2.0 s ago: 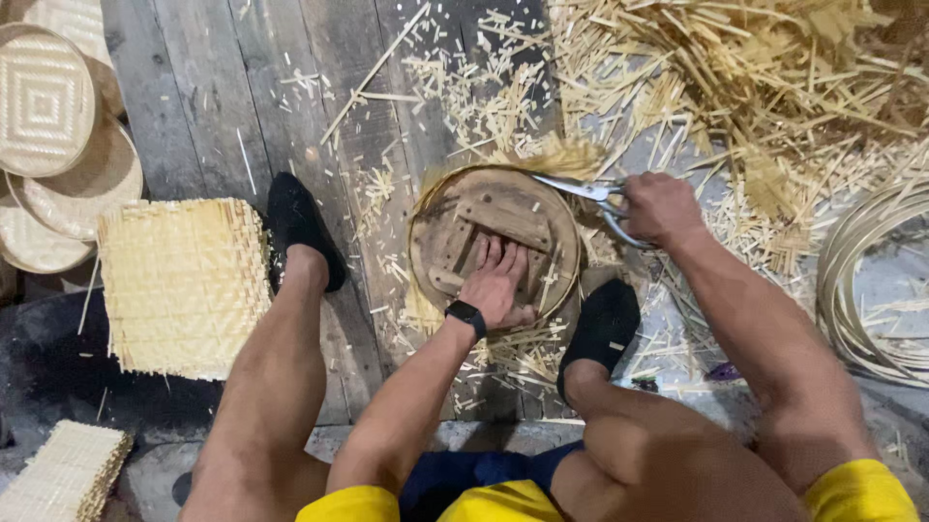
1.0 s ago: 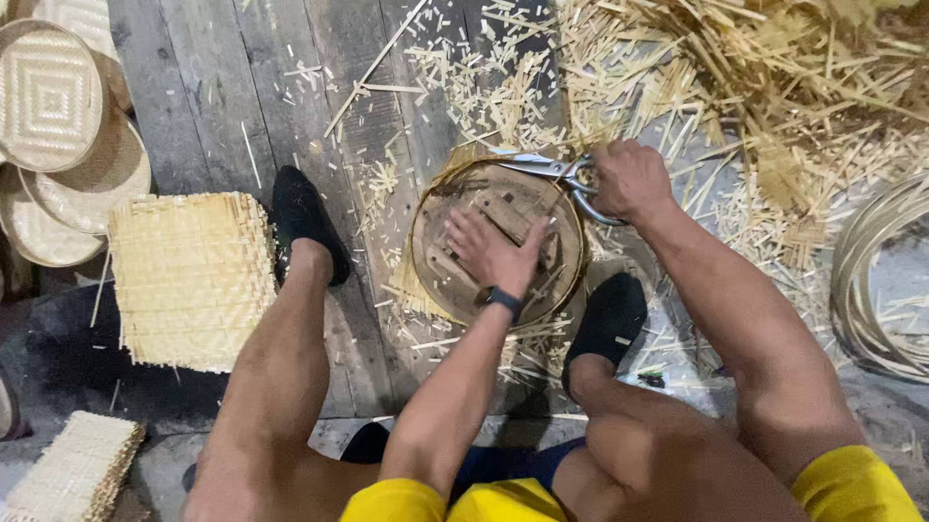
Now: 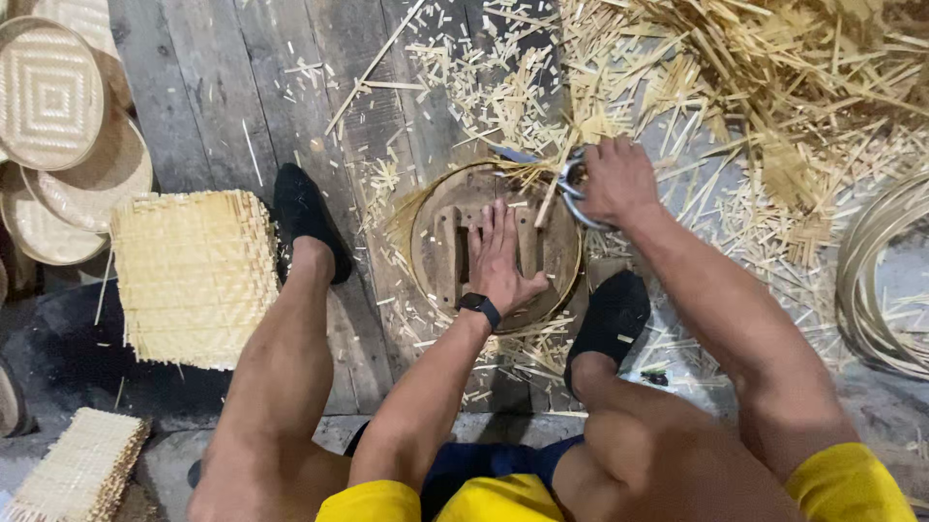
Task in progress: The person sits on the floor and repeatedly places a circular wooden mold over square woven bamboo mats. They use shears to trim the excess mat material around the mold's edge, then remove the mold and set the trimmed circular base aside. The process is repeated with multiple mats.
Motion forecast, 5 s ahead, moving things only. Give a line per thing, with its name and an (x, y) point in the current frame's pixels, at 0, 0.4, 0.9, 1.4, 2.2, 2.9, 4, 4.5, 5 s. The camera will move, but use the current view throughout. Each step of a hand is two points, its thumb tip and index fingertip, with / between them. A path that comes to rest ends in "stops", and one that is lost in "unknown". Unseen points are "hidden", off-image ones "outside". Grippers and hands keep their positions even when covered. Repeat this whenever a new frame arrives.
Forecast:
metal shears: (559, 174) (559, 179) (558, 176) (557, 174) (582, 182) (719, 125) (708, 159) stops
round wooden mold: (496, 246) (495, 247) (489, 242) (490, 241) (492, 247) (496, 250) (501, 252) (502, 243) (508, 216)
round woven bamboo tray: (496, 246) (495, 247) (489, 242) (490, 241) (492, 247) (496, 250) (501, 252) (502, 243) (508, 216)
left hand: (540, 275)/(506, 204) (529, 297)/(525, 219) (546, 245)/(482, 217) (545, 270)/(497, 219) (508, 313)/(511, 245) (505, 313)/(523, 253) (483, 160)/(466, 173) (434, 200)/(429, 201) (478, 297)/(475, 303)
right hand: (580, 193)/(604, 161) (581, 193)/(605, 164) (577, 195)/(602, 153) (586, 190)/(605, 170) (613, 185)/(629, 177) (687, 150)/(700, 161) (575, 254)/(585, 258) (581, 244)/(586, 239) (588, 238)/(592, 239)

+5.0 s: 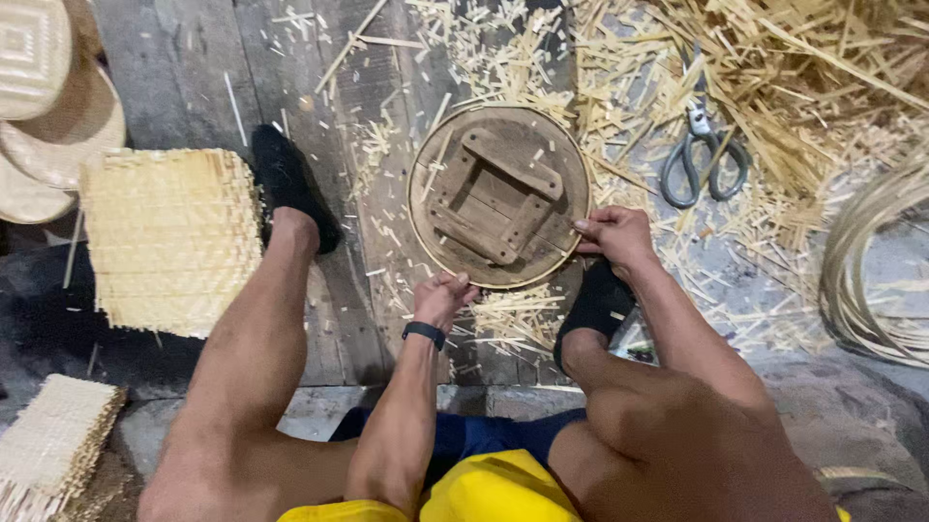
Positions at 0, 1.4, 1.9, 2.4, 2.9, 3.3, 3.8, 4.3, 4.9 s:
round wooden mold: (499, 196) (653, 230) (561, 201) (503, 233) (494, 213) (482, 218) stops
round woven bamboo tray: (499, 196) (466, 200) hidden hidden hidden hidden hidden hidden hidden
square woven bamboo mat: (171, 239) (171, 239) (171, 239) (171, 239) (171, 239) (168, 271) (145, 281) (262, 188) (492, 211)
left hand: (463, 277)/(459, 283) (458, 265)/(469, 260) (319, 199)/(297, 162) (314, 272)/(254, 266) (304, 278)/(264, 270) (289, 272)/(274, 266) (226, 273)/(228, 277) (374, 249)/(387, 264) (436, 215)/(423, 218)
right hand: (579, 224)/(583, 224) (709, 256)/(695, 221) (659, 186)/(620, 155) (690, 205)/(640, 184) (620, 243)/(600, 245) (630, 248)/(609, 263) (621, 253)/(603, 266) (677, 204)/(633, 207) (608, 205)/(618, 196)

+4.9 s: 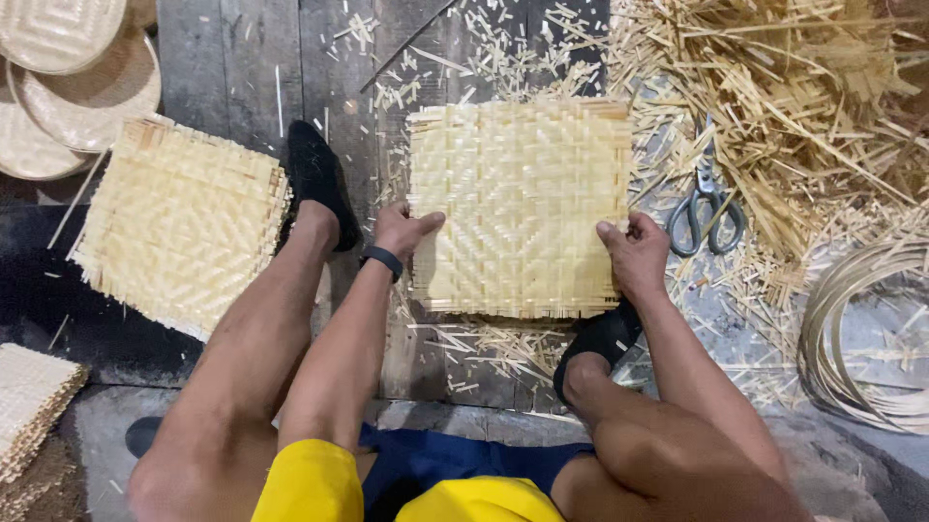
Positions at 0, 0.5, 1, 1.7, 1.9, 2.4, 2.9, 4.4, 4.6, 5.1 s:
square woven bamboo mat: (520, 207) (521, 200) (574, 208) (511, 181) (516, 181) (511, 169) (515, 171) (537, 179) stops
thin bamboo hoop: hidden hidden hidden hidden hidden hidden outside outside (783, 263) (663, 203)
left hand: (442, 216)/(427, 219) (445, 209)/(424, 215) (538, 273)/(543, 272) (430, 199)/(405, 210) (427, 193)/(398, 179) (423, 183)/(393, 169) (432, 179)/(393, 156) (663, 116)/(692, 77) (586, 86)/(607, 146) (421, 117)/(434, 179)
right hand: (602, 228)/(611, 222) (575, 230)/(618, 196) (519, 257)/(526, 212) (579, 232)/(598, 192) (808, 249)/(864, 249) (853, 348)/(875, 339) outside outside outside outside/(921, 165)

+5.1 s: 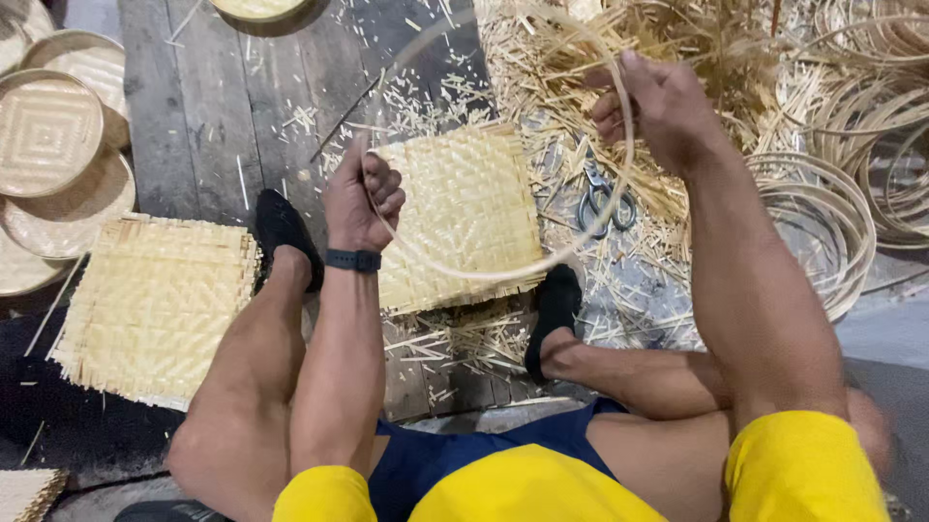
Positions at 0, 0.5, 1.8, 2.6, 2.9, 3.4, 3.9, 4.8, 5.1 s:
thin bamboo hoop: (496, 142) (468, 129) (496, 250) (500, 212) (462, 113) (449, 179) (420, 138) (446, 197) (439, 189)
left hand: (353, 135)/(367, 173) (316, 123)/(308, 113) (413, 96)/(426, 189) (388, 146)/(433, 183) (298, 131)/(346, 146) (294, 116)/(297, 146) (261, 123)/(273, 148) (313, 183)/(323, 206) (317, 192)/(333, 206)
right hand: (629, 56)/(592, 88) (604, 69)/(568, 88) (448, 181)/(492, 161) (526, 93)/(506, 69) (607, 52)/(583, 25) (549, 101)/(531, 80) (565, 96)/(542, 71) (542, 118)/(551, 158) (534, 137)/(520, 159)

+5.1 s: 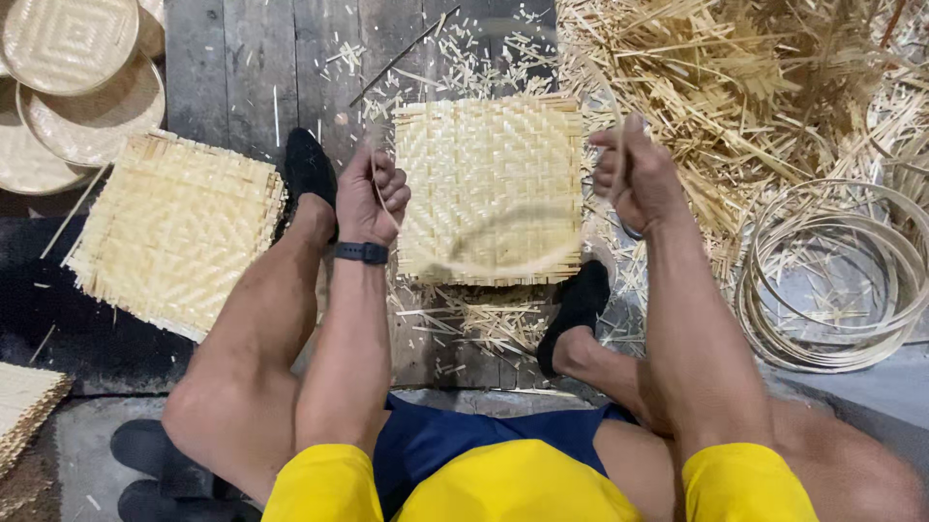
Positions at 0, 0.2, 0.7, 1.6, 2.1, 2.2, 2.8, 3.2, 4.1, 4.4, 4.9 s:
square woven bamboo mat: (488, 190) (488, 190) (488, 190) (488, 190) (488, 190) (488, 190) (494, 170) (488, 179) (488, 215) (481, 225) (491, 204)
thin bamboo hoop: (501, 162) (491, 153) (494, 184) (491, 187) (491, 193) (491, 192) (495, 183) (487, 196) (486, 220) (481, 225) (491, 205)
left hand: (365, 142)/(381, 161) (377, 163)/(387, 155) (418, 199)/(411, 193) (415, 206)/(407, 197) (416, 215)/(408, 211) (416, 215)/(409, 211) (470, 113)/(469, 106) (466, 120)/(469, 116) (451, 124)/(446, 145) (417, 162)/(416, 186) (384, 195)/(389, 209)
right hand: (623, 122)/(599, 144) (584, 155)/(592, 141) (568, 176)/(572, 161) (563, 177)/(569, 173) (561, 179)/(566, 176) (560, 180)/(565, 178) (481, 255)/(463, 206) (470, 215)/(470, 178) (526, 148)/(531, 172) (595, 157)/(585, 167) (658, 185)/(660, 210)

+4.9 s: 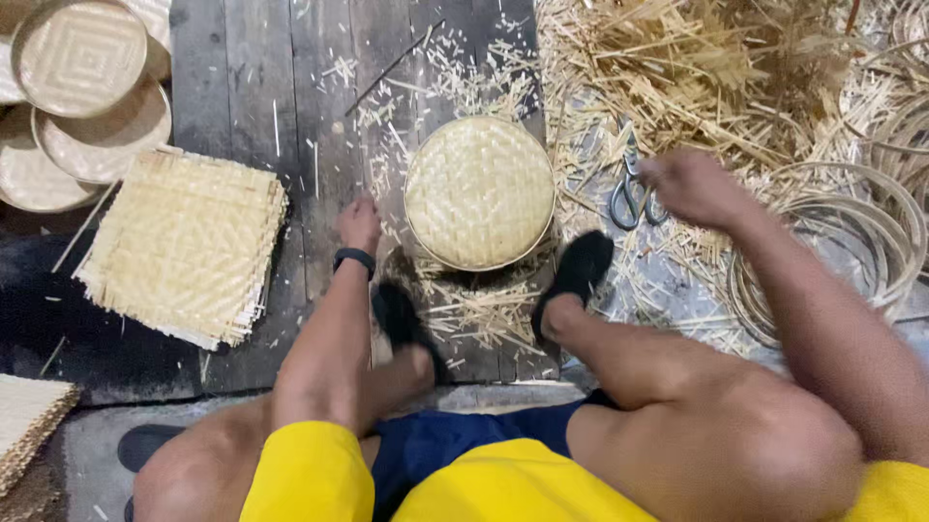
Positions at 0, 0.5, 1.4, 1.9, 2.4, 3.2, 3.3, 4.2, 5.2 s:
metal shears: (633, 174) (633, 174) (633, 174) (633, 174) (623, 192) (602, 259) (587, 243) (579, 196) (566, 173)
round wooden mold: hidden hidden (483, 204) (486, 211) (483, 225) (489, 208) (493, 200) (496, 190) (493, 197)
square woven bamboo mat: (479, 193) (469, 227) (482, 212) (485, 217) (481, 231) (486, 214) (490, 206) (492, 197) (490, 204)
thin bamboo hoop: (479, 194) (469, 229) (482, 212) (485, 218) (480, 232) (486, 215) (490, 207) (492, 198) (489, 205)
left hand: (366, 196)/(375, 209) (381, 211)/(398, 212) (471, 226)/(425, 196) (467, 205)/(434, 175) (462, 178)/(445, 164) (521, 185)/(468, 162) (525, 178)/(475, 152) (542, 196)/(491, 148) (527, 237)/(518, 168)
right hand: (642, 171)/(649, 195) (558, 189)/(538, 200) (499, 197)/(497, 153) (514, 203)/(523, 180) (622, 229)/(640, 208) (593, 271)/(612, 262) (577, 260)/(597, 250) (581, 212)/(605, 196) (573, 193)/(589, 173)

